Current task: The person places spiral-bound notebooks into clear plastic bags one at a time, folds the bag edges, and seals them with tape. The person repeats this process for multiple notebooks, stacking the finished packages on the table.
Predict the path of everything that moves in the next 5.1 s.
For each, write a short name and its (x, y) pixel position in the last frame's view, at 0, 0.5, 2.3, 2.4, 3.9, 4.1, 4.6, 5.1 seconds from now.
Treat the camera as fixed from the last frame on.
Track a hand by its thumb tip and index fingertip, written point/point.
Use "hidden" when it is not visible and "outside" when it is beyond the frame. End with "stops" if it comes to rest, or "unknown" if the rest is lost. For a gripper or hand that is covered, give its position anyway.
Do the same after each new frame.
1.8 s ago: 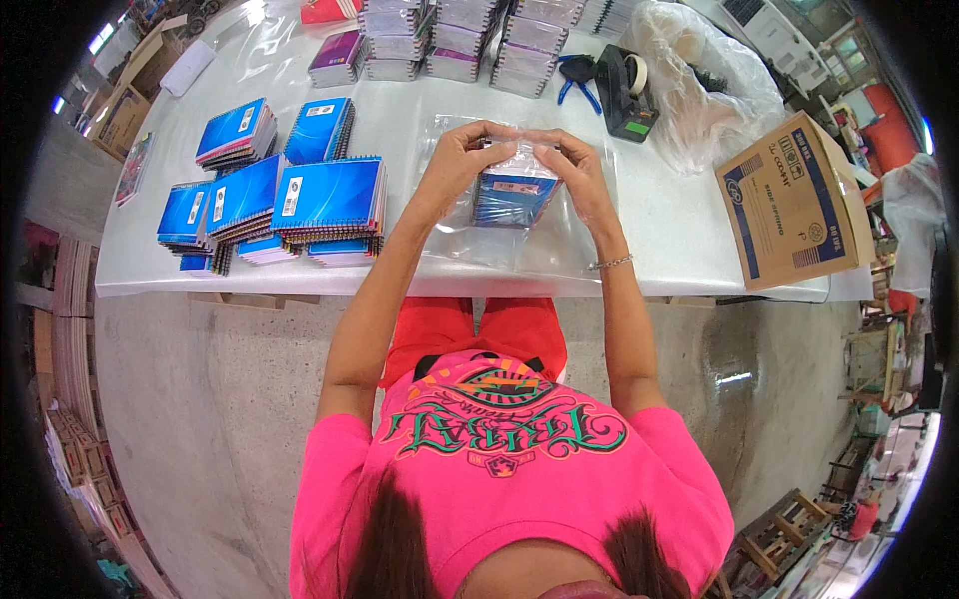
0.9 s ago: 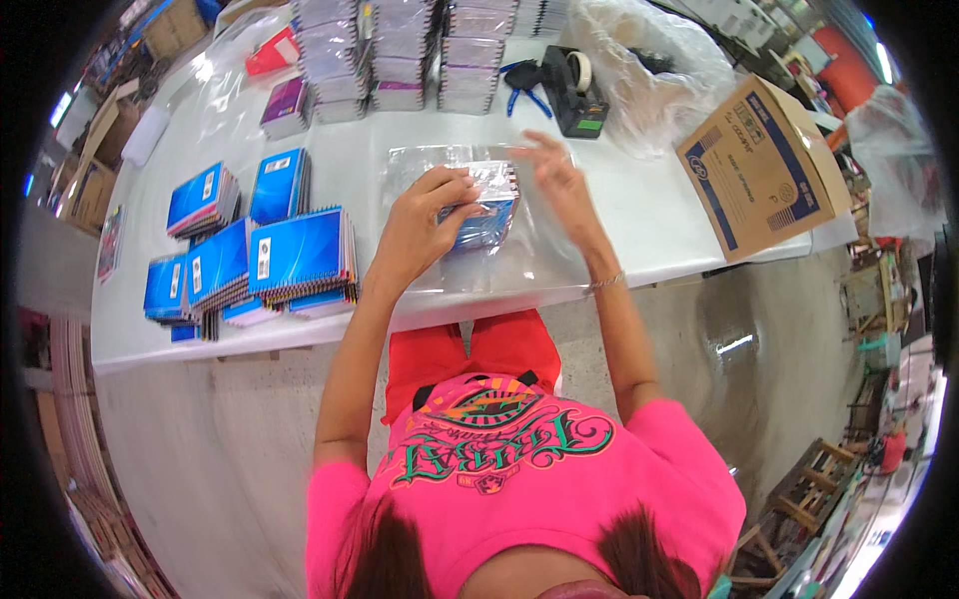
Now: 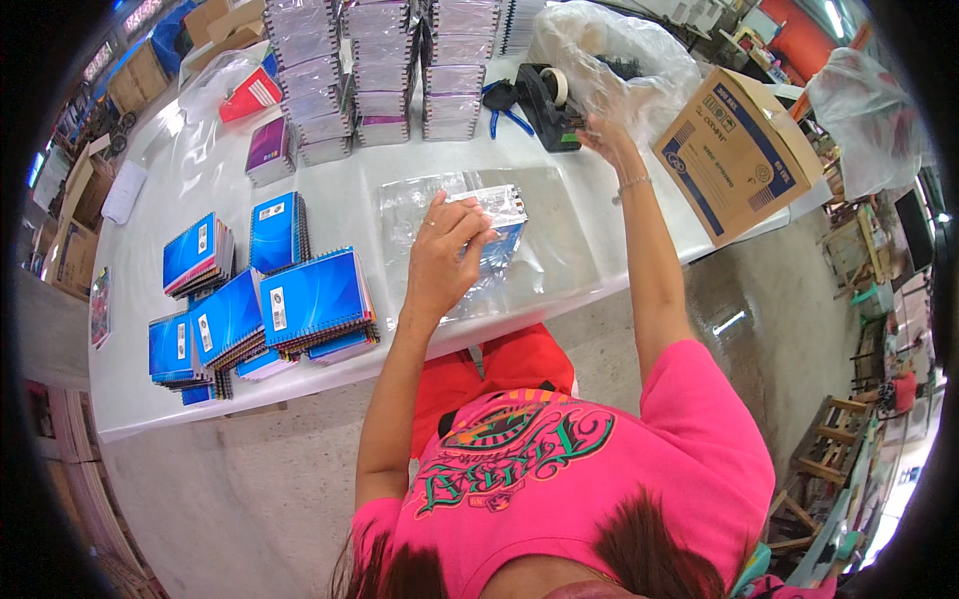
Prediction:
plastic-wrapped bundle of spiral notebooks: (490, 225) (493, 221) (490, 225) (481, 222) (270, 132) stops
stack of blue spiral notebooks: (196, 253) (196, 253) (196, 253) (196, 253) (208, 243) (209, 240) (199, 209) (482, 225)
strip of clear tape: (577, 123) (591, 143) hidden hidden hidden hidden hidden hidden
left hand: (486, 233)/(484, 225) (491, 233)/(488, 226) (479, 240)/(478, 175) (468, 237)/(466, 169) (184, 231)/(185, 268) (184, 231)/(187, 266) (170, 197)/(176, 212) (500, 250)/(457, 171)
right hand: (587, 112)/(584, 117) (594, 152)/(592, 162) (558, 241)/(569, 252) (568, 240)/(577, 252) (580, 248)/(593, 264) (591, 258)/(603, 272) (567, 254)/(584, 265) (504, 269)/(523, 182)

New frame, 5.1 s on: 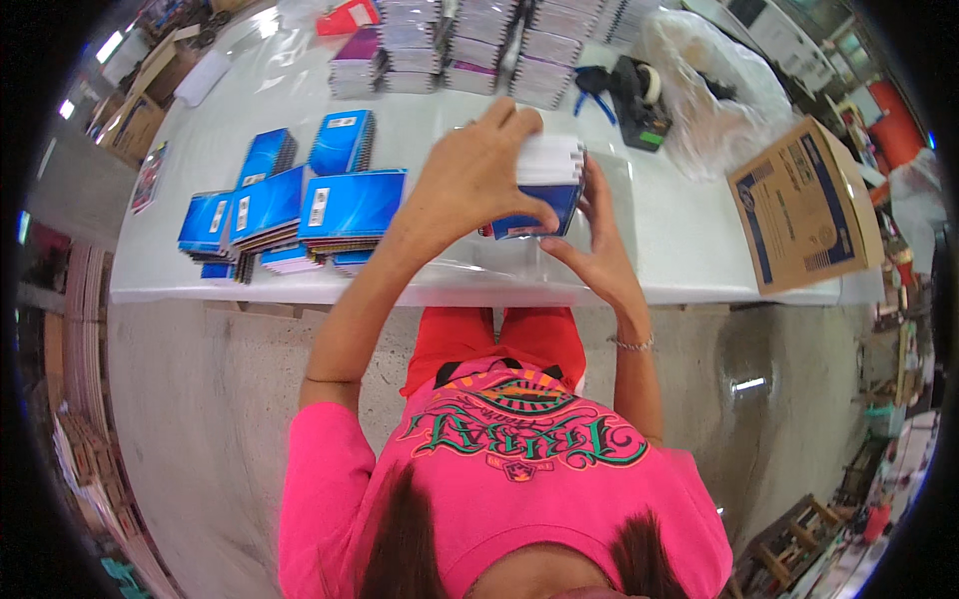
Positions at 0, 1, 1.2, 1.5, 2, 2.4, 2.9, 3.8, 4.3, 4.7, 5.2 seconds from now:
stack of blue spiral notebooks: (536, 187) (546, 213) (541, 206) (513, 188) (551, 204) (545, 204) (552, 197) stops
left hand: (546, 213)/(525, 127) (529, 247)/(506, 187) (529, 242)/(504, 188) (508, 226)/(475, 176) (528, 243)/(508, 177) (528, 237)/(495, 174) (538, 209)/(508, 166) (536, 189)/(523, 193) (482, 186)/(452, 167) (481, 197)/(471, 180) (476, 200)/(449, 162)
right hand: (545, 236)/(587, 159) (572, 255)/(583, 217) (567, 266)/(591, 235) (563, 268)/(591, 235) (550, 246)/(573, 191) (548, 246)/(566, 195) (565, 218)/(570, 186) (561, 200)/(552, 208) (607, 225)/(629, 215) (602, 230)/(616, 208) (620, 232)/(650, 204)

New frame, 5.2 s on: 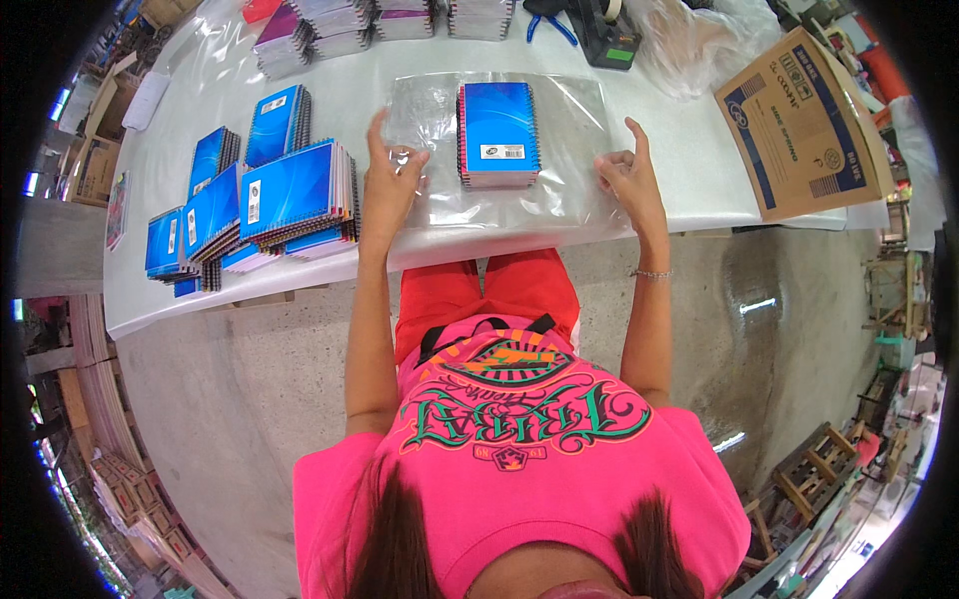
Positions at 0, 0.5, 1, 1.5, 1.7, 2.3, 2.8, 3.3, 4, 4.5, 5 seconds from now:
left hand: (423, 151)/(388, 118) (438, 115)/(432, 109) (446, 183)/(436, 146) (468, 189)/(451, 156) (459, 188)/(443, 150) (429, 120)/(410, 115) (423, 97)/(417, 110) (438, 91)/(429, 105) (465, 98)/(463, 101) (486, 154)/(481, 96) (483, 153)/(479, 96)
right hand: (594, 160)/(626, 125) (574, 128)/(571, 121) (557, 182)/(556, 138) (533, 190)/(548, 149) (543, 186)/(552, 147) (578, 125)/(583, 123) (552, 103)/(557, 115) (513, 97)/(518, 109) (494, 115)/(502, 112) (497, 111)/(504, 111) (486, 112)/(490, 110)

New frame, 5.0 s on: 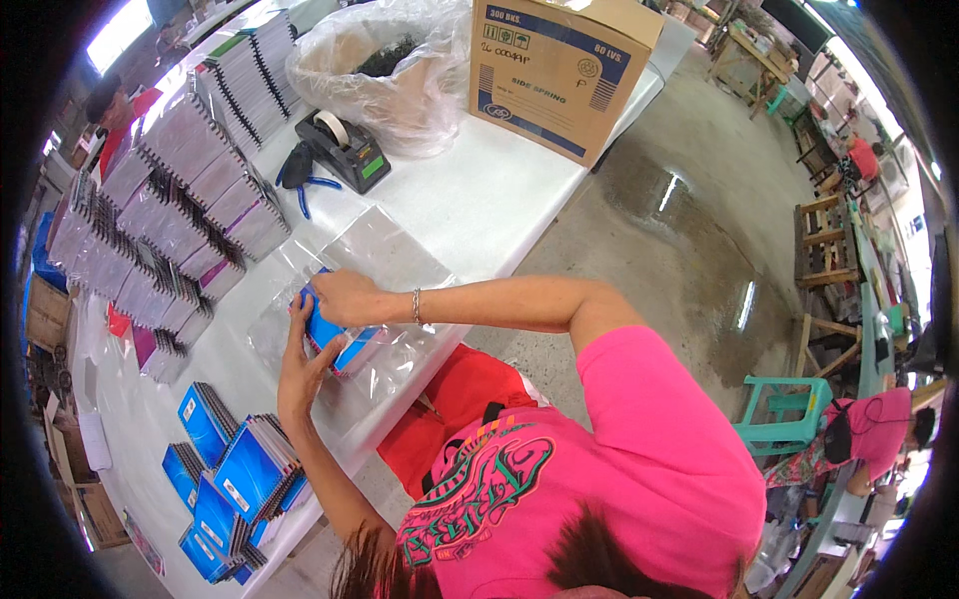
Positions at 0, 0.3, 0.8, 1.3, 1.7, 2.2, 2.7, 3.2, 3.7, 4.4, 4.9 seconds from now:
stack of blue spiral notebooks: (337, 325) (340, 327) (341, 320) (341, 317) (342, 314) (342, 314) (342, 314) (342, 314) (345, 306) (328, 313) (321, 345)
clear plastic wrapping sheet: (342, 329) (347, 333) (347, 328) (346, 323) (345, 322) (344, 322) (344, 323) (348, 318) (348, 314) (330, 326) (316, 359)
strip of clear tape: hidden hidden hidden hidden hidden (375, 131) (369, 176) (324, 301) hidden hidden hidden
left hand: (345, 340)/(310, 298) (346, 339)/(312, 297) (351, 331)/(309, 288) (340, 332)/(315, 311) (344, 327)/(318, 307) (344, 325)/(318, 305) (347, 326)/(319, 305) (344, 322)/(312, 303) (339, 324)/(314, 327) (342, 337)/(274, 323) (294, 349)/(287, 323)
right hand: (325, 303)/(328, 296) (321, 308)/(326, 294) (357, 322)/(324, 300) (348, 314)/(317, 289) (365, 120)/(376, 128) (375, 123)/(383, 124) (374, 183)/(385, 187) (327, 316)/(338, 300) (332, 295)/(348, 258) (345, 325)/(329, 249) (342, 323)/(310, 266)

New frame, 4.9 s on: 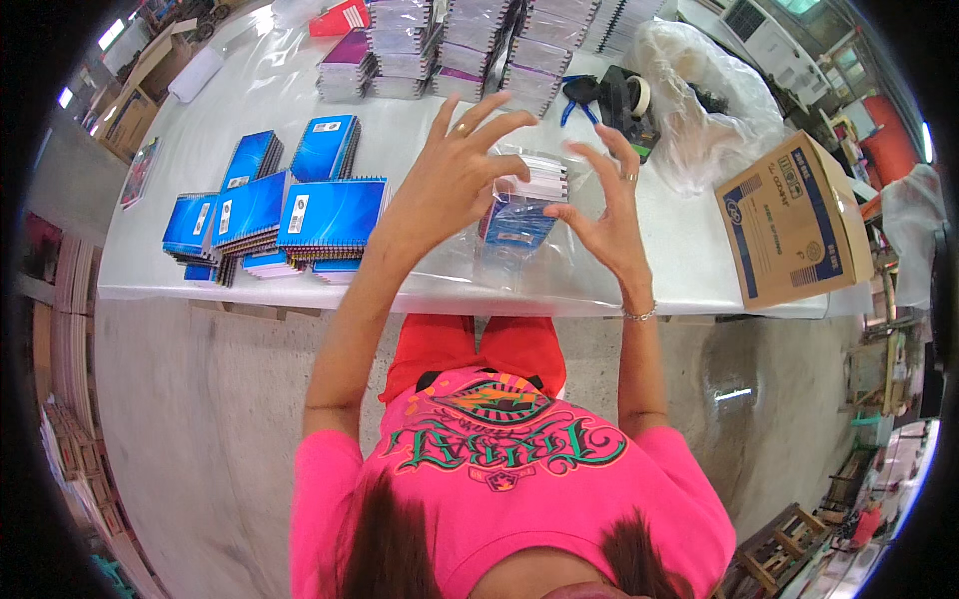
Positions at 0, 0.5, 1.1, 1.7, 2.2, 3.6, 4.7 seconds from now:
strip of clear tape: hidden hidden hidden hidden hidden (644, 118) (523, 197)
left hand: (501, 181)/(525, 161) (502, 168)/(477, 123) (528, 211)/(519, 183) (516, 166)/(507, 132) (516, 169)/(519, 159) (507, 204)/(517, 202) (505, 207)/(518, 207)
right hand: (551, 208)/(583, 153) (574, 201)/(611, 161) (531, 219)/(549, 181) (541, 177)/(546, 149) (539, 178)/(532, 160) (650, 118)/(652, 128) (532, 196)/(534, 212)

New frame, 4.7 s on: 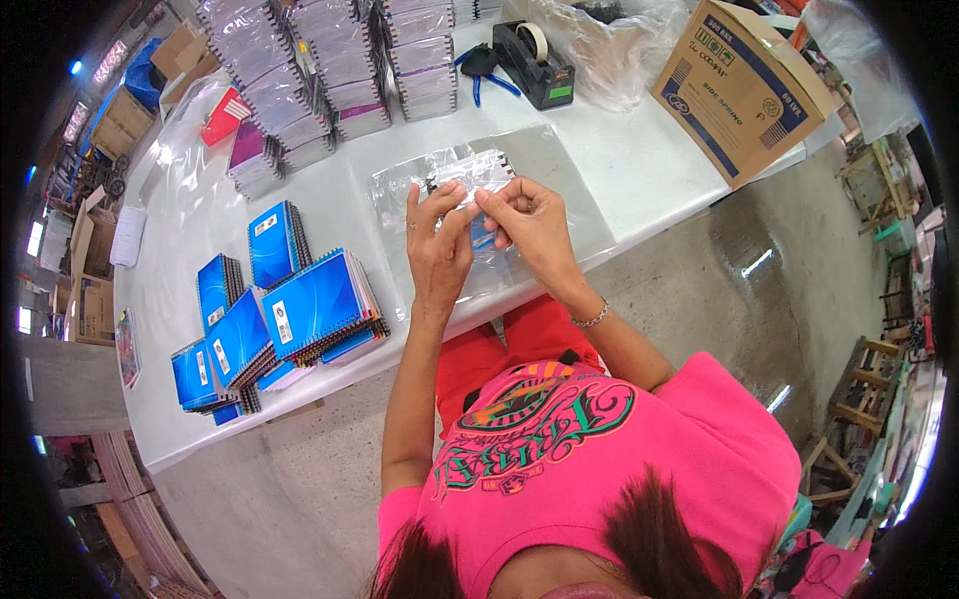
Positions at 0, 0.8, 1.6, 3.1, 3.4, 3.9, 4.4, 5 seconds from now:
strip of clear tape: (474, 199) (488, 214) hidden hidden hidden hidden hidden hidden
left hand: (462, 215)/(473, 210) (482, 210)/(479, 159) (465, 242)/(403, 188) (443, 195)/(431, 166) (444, 223)/(393, 192) (465, 218)/(443, 189) (461, 196)/(455, 185) (451, 179)/(447, 167)
right hand: (481, 194)/(491, 207) (483, 224)/(508, 234) (496, 221)/(490, 147) (508, 165)/(488, 150) (523, 191)/(529, 130) (482, 225)/(475, 175) (479, 185)/(478, 174) (478, 182)/(460, 165)

